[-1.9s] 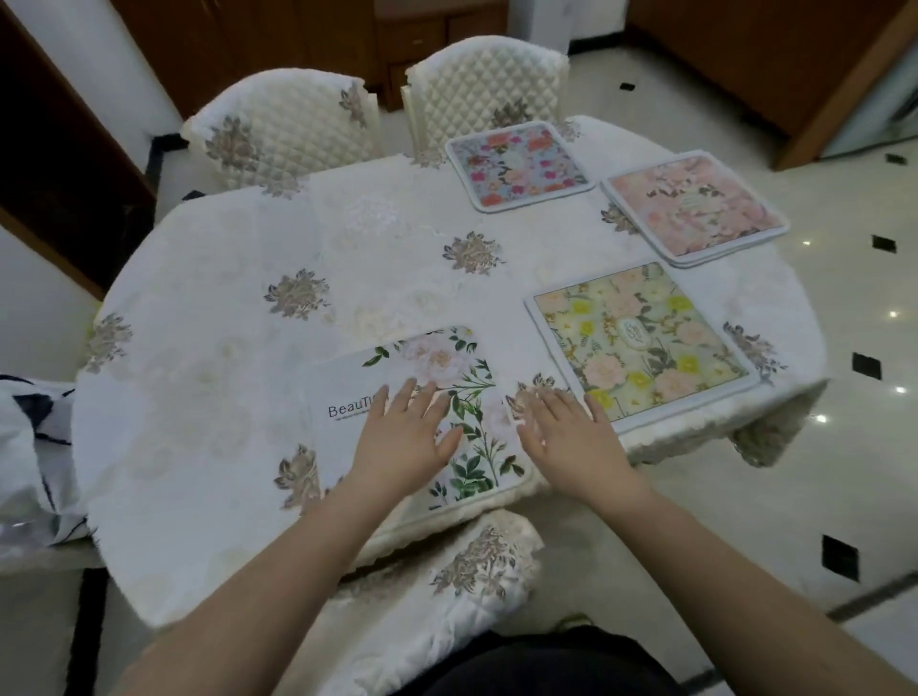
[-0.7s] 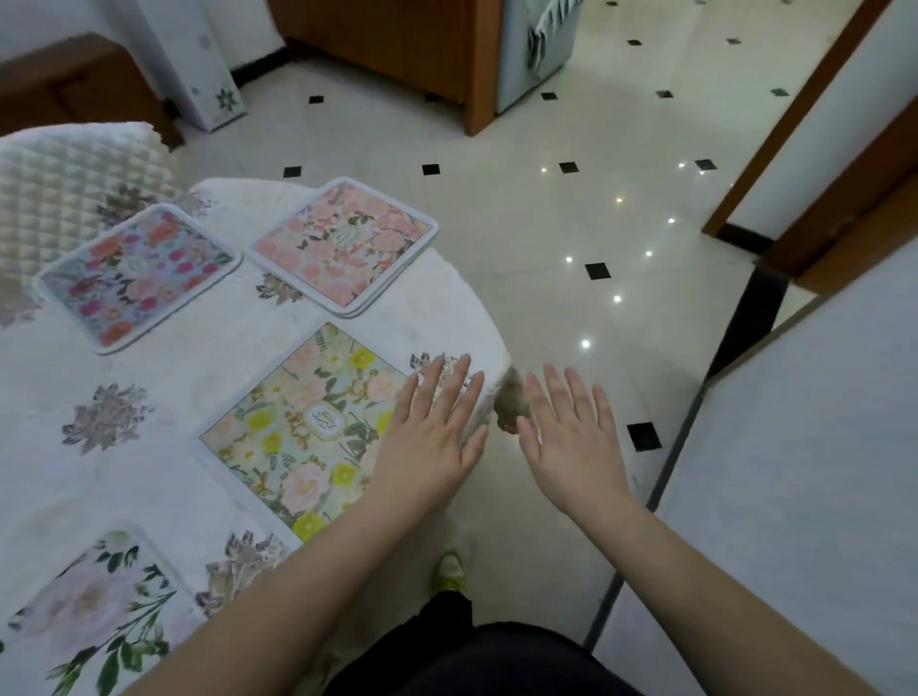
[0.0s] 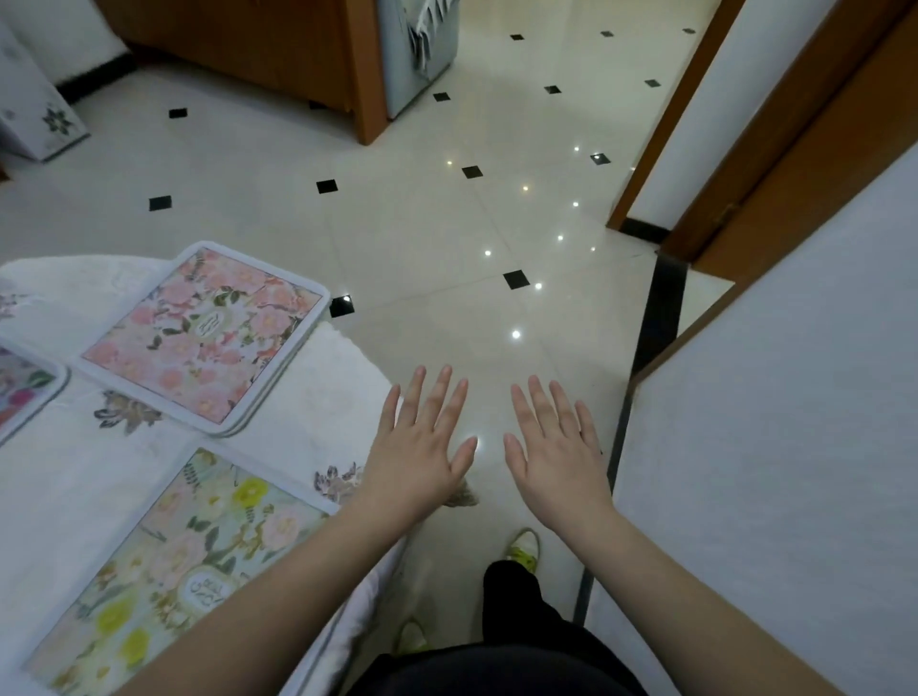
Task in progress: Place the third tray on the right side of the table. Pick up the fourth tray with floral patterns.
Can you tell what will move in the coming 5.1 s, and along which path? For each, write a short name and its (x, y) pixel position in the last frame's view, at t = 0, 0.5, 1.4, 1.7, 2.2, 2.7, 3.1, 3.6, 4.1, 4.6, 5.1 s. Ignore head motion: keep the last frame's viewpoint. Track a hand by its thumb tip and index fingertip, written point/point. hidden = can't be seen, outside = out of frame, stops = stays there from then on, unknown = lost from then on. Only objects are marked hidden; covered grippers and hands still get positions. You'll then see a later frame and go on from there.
left hand: (473, 435)/(460, 373) (552, 325)/(533, 279) (487, 214)/(464, 183) (467, 174)/(443, 144) (436, 125)/(407, 95) (354, 128)/(315, 119) (260, 156)/(214, 150) (187, 233)/(147, 256) (190, 290)/(160, 323) (249, 324)/(225, 354) (263, 323)/(263, 365)
right hand: (508, 431)/(519, 382) (569, 325)/(578, 283) (516, 209)/(514, 175) (492, 172)/(489, 140) (451, 114)/(440, 87) (374, 117)/(355, 94) (276, 141)/(248, 123) (178, 210)/(138, 208) (156, 275)/(118, 295) (203, 306)/(164, 333) (191, 305)/(152, 331)

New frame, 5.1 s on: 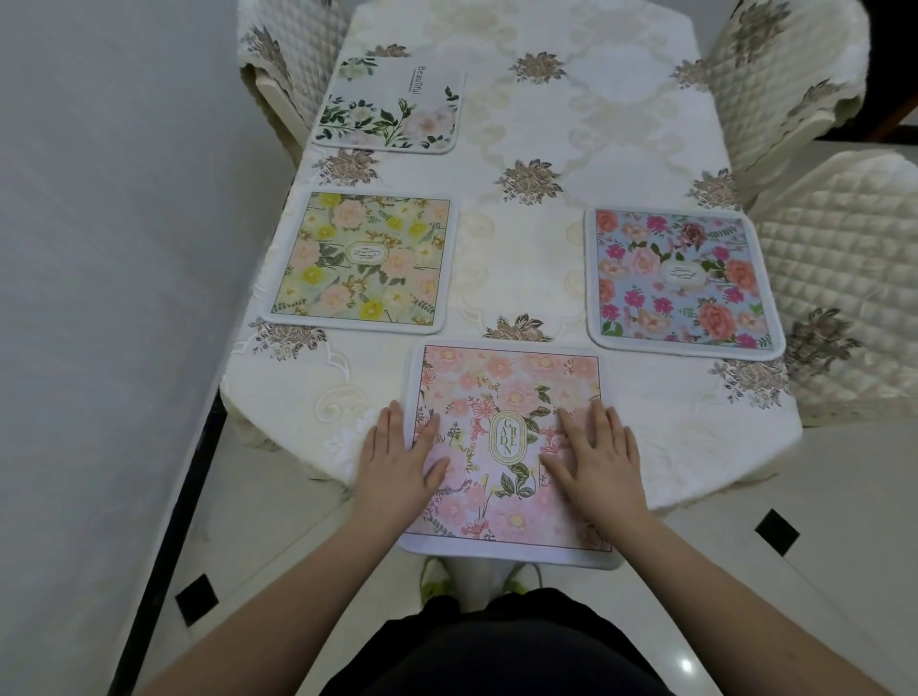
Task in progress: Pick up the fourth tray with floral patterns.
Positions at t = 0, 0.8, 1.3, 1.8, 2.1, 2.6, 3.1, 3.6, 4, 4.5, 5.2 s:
pink floral placemat with white border: (509, 439) (506, 445) (491, 458) (610, 462) (843, 582) outside outside outside outside outside outside
left hand: (442, 454)/(429, 418) (414, 435)/(417, 401) (415, 440)/(389, 383) (504, 406)/(498, 332) (712, 486)/(722, 397) outside outside outside outside outside outside
right hand: (545, 451)/(563, 408) (583, 445)/(607, 397) (576, 468)/(612, 416) (724, 515)/(801, 463) outside outside outside outside outside outside outside

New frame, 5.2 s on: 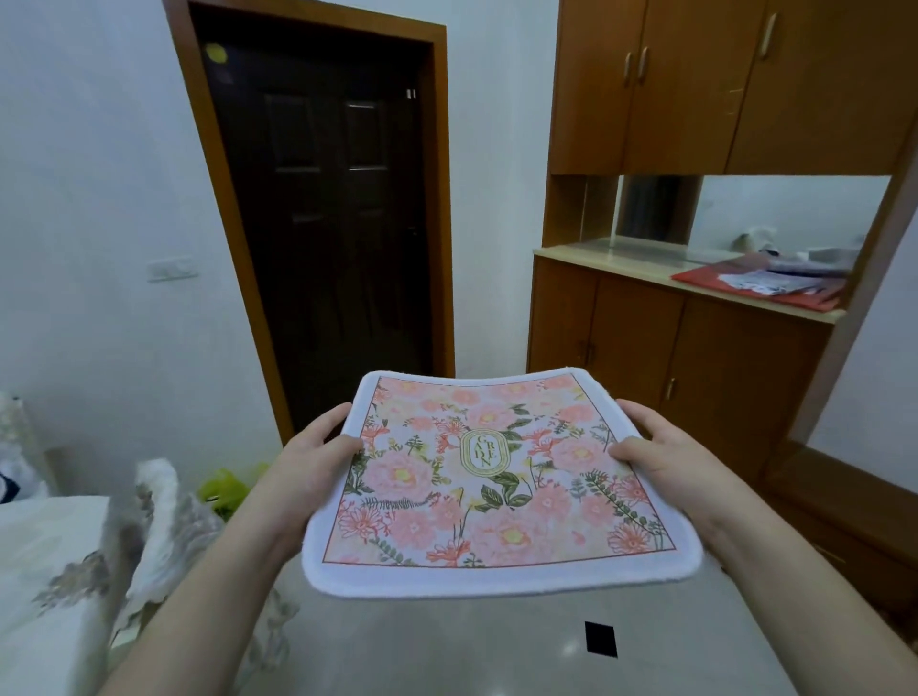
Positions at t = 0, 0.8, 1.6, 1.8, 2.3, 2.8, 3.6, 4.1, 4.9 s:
pink floral placemat with white border: (485, 453) (474, 365) (302, 339) (277, 345) (274, 334) (233, 333) (115, 363) (74, 381) (1, 450)
left hand: (364, 441)/(374, 409) (397, 374)/(385, 348) (223, 356)/(218, 331) (199, 362)/(189, 342) (214, 346)/(200, 334) (177, 350)/(161, 334) (54, 392)/(26, 378) (23, 407)/outside outside
right hand: (606, 448)/(605, 402) (545, 357)/(540, 329) (368, 328)/(365, 305) (340, 330)/(338, 309) (323, 322)/(319, 306) (278, 319)/(271, 304) (165, 339)/(152, 331) (119, 359)/(106, 359) (32, 417)/(18, 422)

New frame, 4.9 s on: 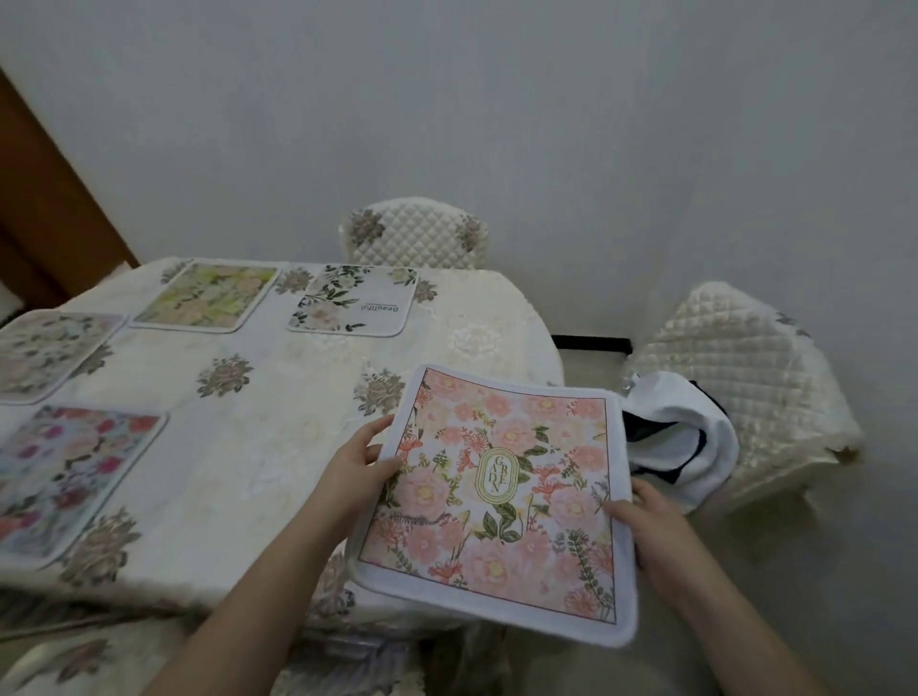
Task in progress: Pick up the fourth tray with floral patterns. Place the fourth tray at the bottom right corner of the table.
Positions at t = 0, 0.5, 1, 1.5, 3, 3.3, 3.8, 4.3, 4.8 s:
pink floral placemat with white border: (496, 476) (413, 465) (369, 468) (316, 493) (277, 488) stops
left hand: (401, 454)/(398, 415) (324, 454)/(318, 431) (288, 464)/(273, 462) (216, 485)/(213, 484) (251, 494)/(239, 479) (315, 511)/(283, 503) (319, 513)/(286, 500) (311, 538)/(276, 527) (276, 542)/(266, 552)
right hand: (600, 501)/(595, 482) (500, 472)/(497, 461) (449, 466)/(441, 457) (391, 495)/(385, 483) (348, 468)/(347, 476) (322, 498)/(312, 481) (331, 496)/(315, 471) (349, 453)/(333, 430) (344, 444)/(333, 426)

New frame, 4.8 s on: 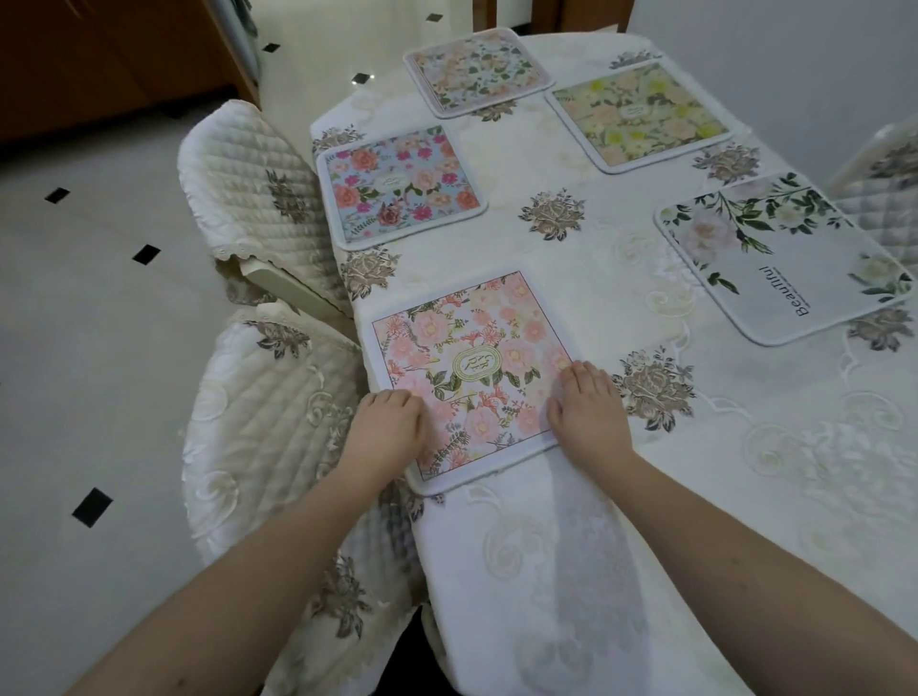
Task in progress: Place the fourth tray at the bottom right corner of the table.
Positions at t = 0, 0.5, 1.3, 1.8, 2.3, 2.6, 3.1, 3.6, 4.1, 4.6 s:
left hand: (423, 409)/(418, 400) (442, 329)/(434, 300) (438, 321)/(427, 295) (425, 329)/(400, 296) (398, 335)/(376, 306) (433, 346)/(419, 315) (447, 395)/(435, 359) (412, 414)/(385, 377) (422, 464)/(392, 423) (447, 551)/(410, 467)
right hand: (557, 395)/(569, 365) (459, 335)/(463, 304) (447, 314)/(447, 285) (468, 303)/(480, 275) (523, 300)/(546, 276) (478, 352)/(483, 322) (483, 374)/(495, 340) (551, 379)/(568, 348) (568, 426)/(586, 395) (523, 499)/(543, 440)

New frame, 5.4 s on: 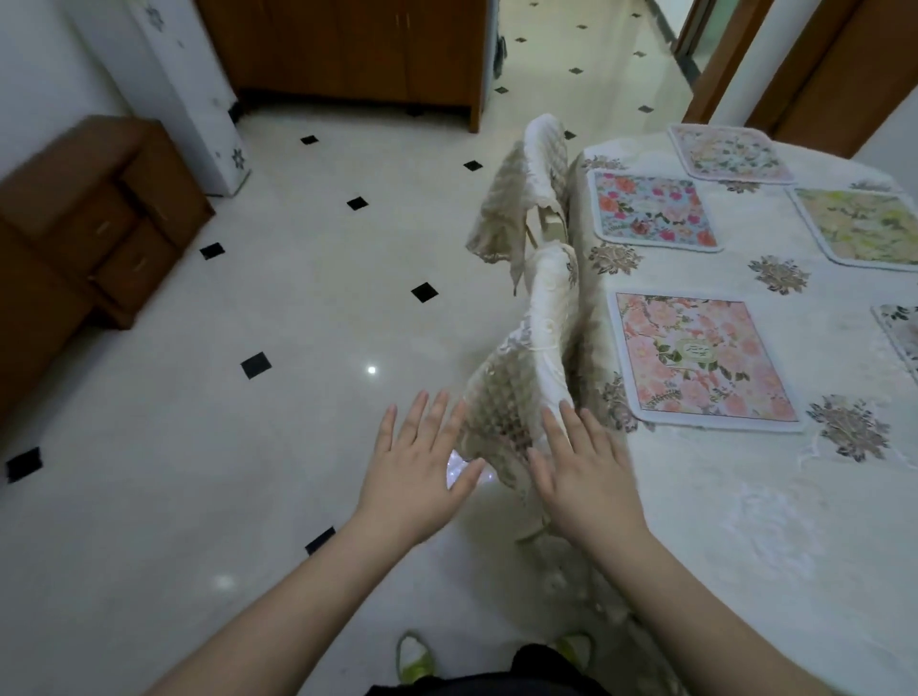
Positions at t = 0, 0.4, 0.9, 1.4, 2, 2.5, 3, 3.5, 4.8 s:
left hand: (476, 457)/(457, 393) (328, 443)/(303, 384) (356, 329)/(333, 290) (324, 257)/(312, 229) (277, 184)/(272, 160) (369, 144)/(367, 127) (398, 114)/(397, 101) (370, 43)/(373, 34) (536, 20)/(546, 14)
right hand: (532, 449)/(547, 402) (370, 420)/(379, 370) (417, 321)/(427, 286) (377, 263)/(391, 238) (310, 198)/(322, 162) (393, 153)/(409, 128) (424, 119)/(439, 101) (386, 61)/(397, 45) (548, 41)/(565, 33)

